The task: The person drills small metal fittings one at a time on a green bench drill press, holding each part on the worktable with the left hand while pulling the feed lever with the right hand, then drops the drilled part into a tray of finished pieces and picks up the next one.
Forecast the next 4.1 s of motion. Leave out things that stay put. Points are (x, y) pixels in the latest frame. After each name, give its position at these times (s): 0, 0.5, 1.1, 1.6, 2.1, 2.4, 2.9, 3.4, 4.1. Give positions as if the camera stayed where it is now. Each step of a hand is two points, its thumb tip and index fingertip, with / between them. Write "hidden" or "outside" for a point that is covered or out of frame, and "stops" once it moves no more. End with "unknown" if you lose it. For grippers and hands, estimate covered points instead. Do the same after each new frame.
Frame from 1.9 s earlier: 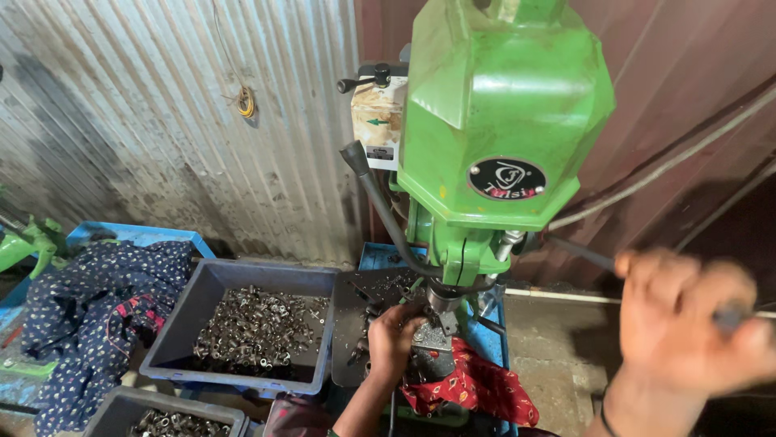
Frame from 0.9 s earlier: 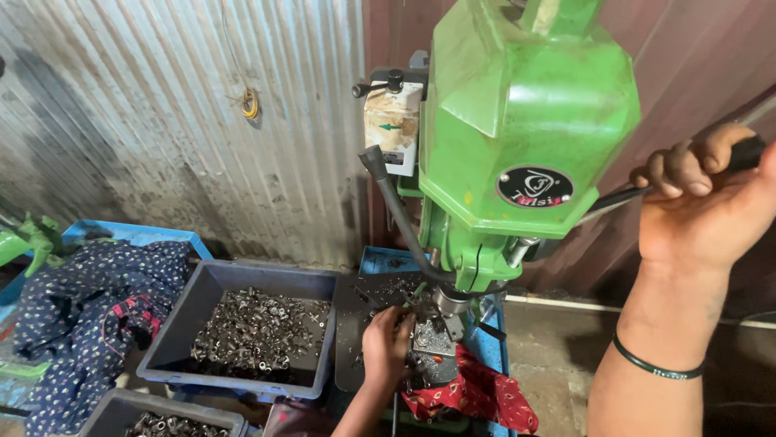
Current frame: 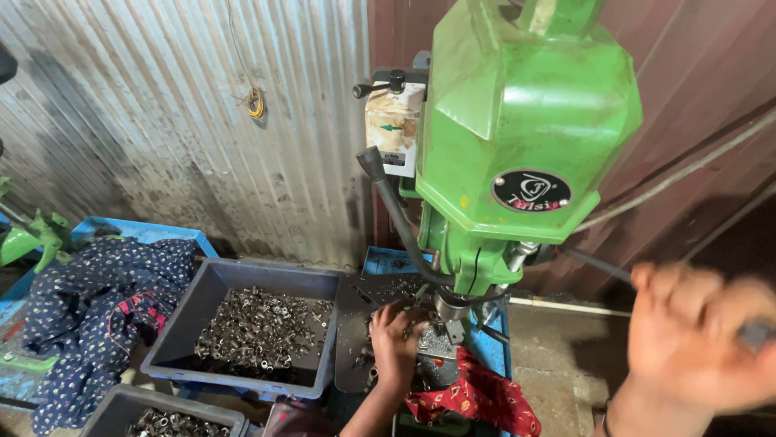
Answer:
black drill press feed lever: (649, 285) (635, 317) (658, 192) (660, 194) (668, 191) (669, 193) (668, 194) (667, 196) (665, 262)
small metal fitting: hidden hidden hidden hidden (417, 319) (433, 323) (433, 327) (435, 329) (438, 322)
left hand: (426, 324)/(421, 312) (416, 322)/(406, 304) (320, 304)/(300, 278) (371, 318)/(375, 301) (423, 324)/(415, 299) (432, 329)/(424, 313) (430, 337)/(420, 327) (434, 339)/(421, 332) (432, 328)/(429, 316)
right hand: outside/(705, 337) (747, 403)/(684, 375) (739, 169)/(710, 204) (754, 170)/(712, 205) outside/(712, 204) outside/(712, 207) outside/(714, 209) outside/(712, 211) outside/(715, 320)

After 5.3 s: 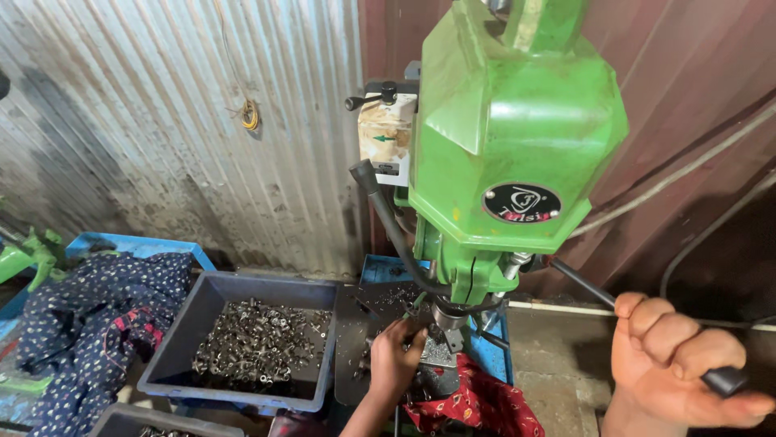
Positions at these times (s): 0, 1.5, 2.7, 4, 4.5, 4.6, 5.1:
black drill press feed lever: (630, 313) (659, 264) (632, 322) (675, 216) (674, 217) stops
small metal fitting: hidden hidden hidden hidden hidden (405, 327) (433, 344)
left hand: (423, 332)/(420, 327) (422, 325)/(419, 324) (425, 330)/(407, 307) (405, 323)/(386, 306) (400, 316)/(399, 306) (408, 335)/(400, 323) (430, 349)/(419, 340)
right hand: (773, 405)/(682, 368) outside/(722, 298) (756, 398)/(686, 385) outside/(723, 241) outside/(721, 243) outside/(719, 241) outside/(723, 253)

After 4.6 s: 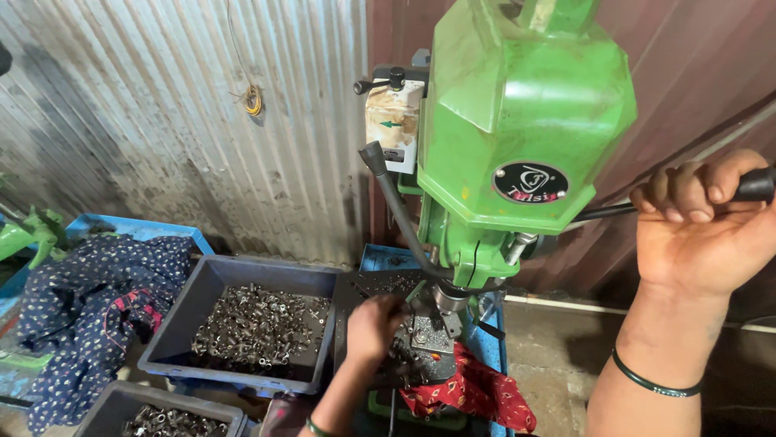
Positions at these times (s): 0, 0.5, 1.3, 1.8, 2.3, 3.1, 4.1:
black drill press feed lever: (664, 203) (665, 208) (628, 302) (642, 279) (663, 183) (660, 242) (627, 304)
small metal fitting: (406, 308) (433, 325) (440, 318) hidden hidden hidden hidden
left hand: (409, 315)/(402, 304) (430, 329)/(420, 321) (436, 315)/(418, 290) (380, 301)/(365, 280) (415, 318)/(412, 316) (429, 321)/(428, 310) (427, 319)/(423, 310)
right hand: outside/(709, 226) outside/(712, 237) (740, 374)/(673, 356) outside/(696, 316) outside/(706, 199) outside/(708, 286) (747, 383)/(677, 360)

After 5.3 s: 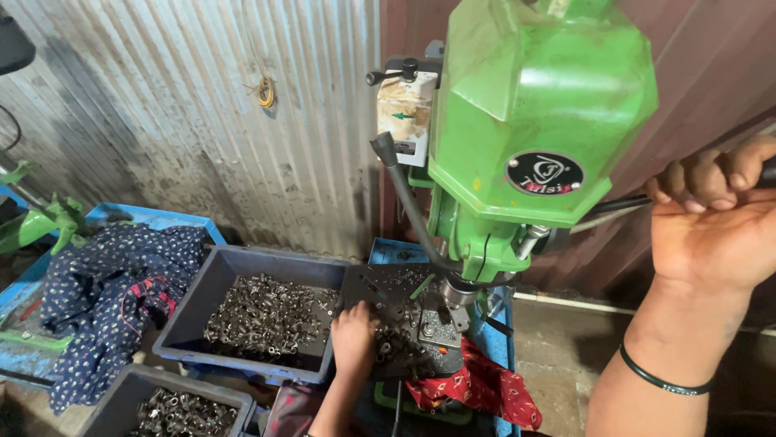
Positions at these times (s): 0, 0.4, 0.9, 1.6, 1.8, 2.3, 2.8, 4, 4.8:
black drill press feed lever: (677, 194) (682, 192) (680, 203) (636, 299) (634, 300) (679, 193) (680, 190) (638, 299) (667, 174)
small metal fitting: hidden (422, 318) (443, 308) (441, 306) (439, 305) hidden hidden hidden hidden
left hand: (379, 313)/(365, 293) (423, 323)/(418, 306) (445, 314)/(433, 297) (434, 308)/(432, 297) (429, 303)/(428, 295) (428, 297)/(423, 303) (428, 314)/(423, 306) (430, 308)/(426, 289) (386, 305)/(374, 292)
right hand: outside/(731, 215) outside/(727, 216) outside/(724, 236) (745, 373)/(679, 360) (738, 375)/(674, 364) outside/(730, 207) outside/(734, 190) (749, 382)/(680, 355) (748, 143)/(726, 172)

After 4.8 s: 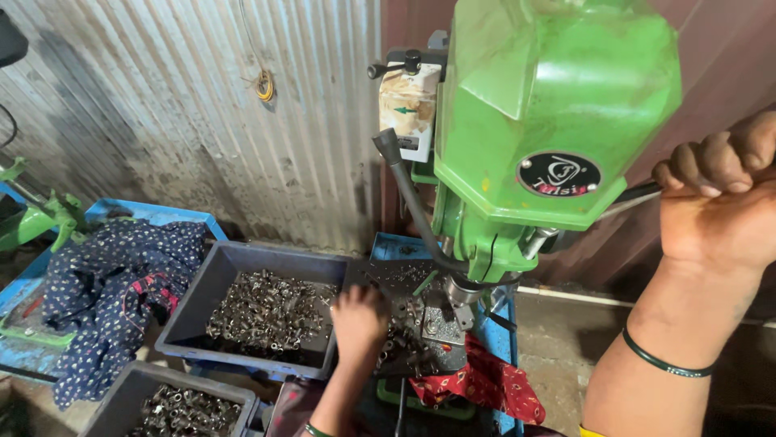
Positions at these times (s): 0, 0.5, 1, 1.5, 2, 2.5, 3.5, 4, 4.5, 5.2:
black drill press feed lever: (686, 177) (697, 179) (698, 176) (695, 175) (696, 174) (665, 286) (698, 196) (701, 163) (697, 237) (669, 286)
left hand: (389, 306)/(377, 294) (425, 320)/(412, 308) (410, 321)/(404, 302) (441, 305)/(437, 292) (448, 312)/(442, 301) (447, 311)/(438, 302) (439, 293)/(434, 295) (434, 312)/(433, 302) stops
right hand: (775, 145)/(752, 176) outside/(761, 187) outside/(748, 197) outside/(752, 194) outside/(751, 189) outside/(713, 343) outside/(742, 222) outside/(763, 164) outside/(756, 286) outside/(729, 335)

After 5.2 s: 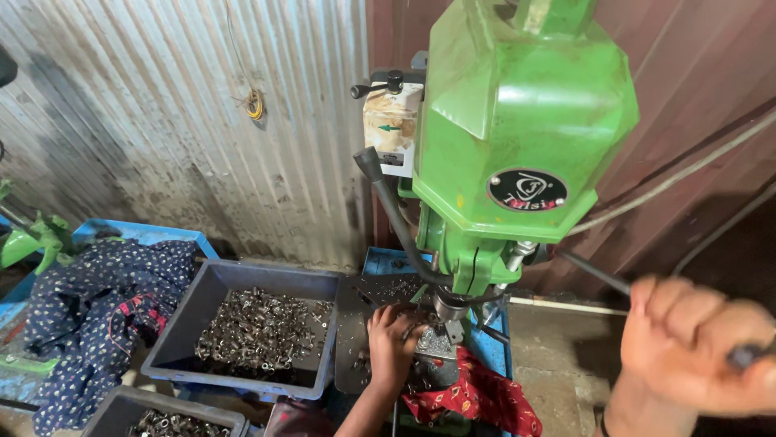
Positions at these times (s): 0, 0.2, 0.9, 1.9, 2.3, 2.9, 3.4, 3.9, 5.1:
black drill press feed lever: (646, 299) (671, 191) (671, 179) (667, 183) (646, 298) (631, 311) (664, 184) (670, 213) (664, 209)
small metal fitting: hidden hidden hidden hidden hidden (404, 331) (412, 328) (433, 325) (432, 325)
left hand: (426, 327)/(422, 313) (425, 331)/(421, 317) (406, 329)/(414, 311) (432, 335)/(427, 317) (434, 330)/(427, 312) (423, 322)/(421, 315) (417, 327)/(411, 321) (429, 328)/(421, 318) (420, 332)/(416, 318)
right hand: outside/(706, 346) outside/(728, 206) outside/(719, 192) outside/(715, 192) outside/(704, 349) (761, 387)/(688, 365) outside/(721, 189) outside/(725, 229) outside/(716, 225)

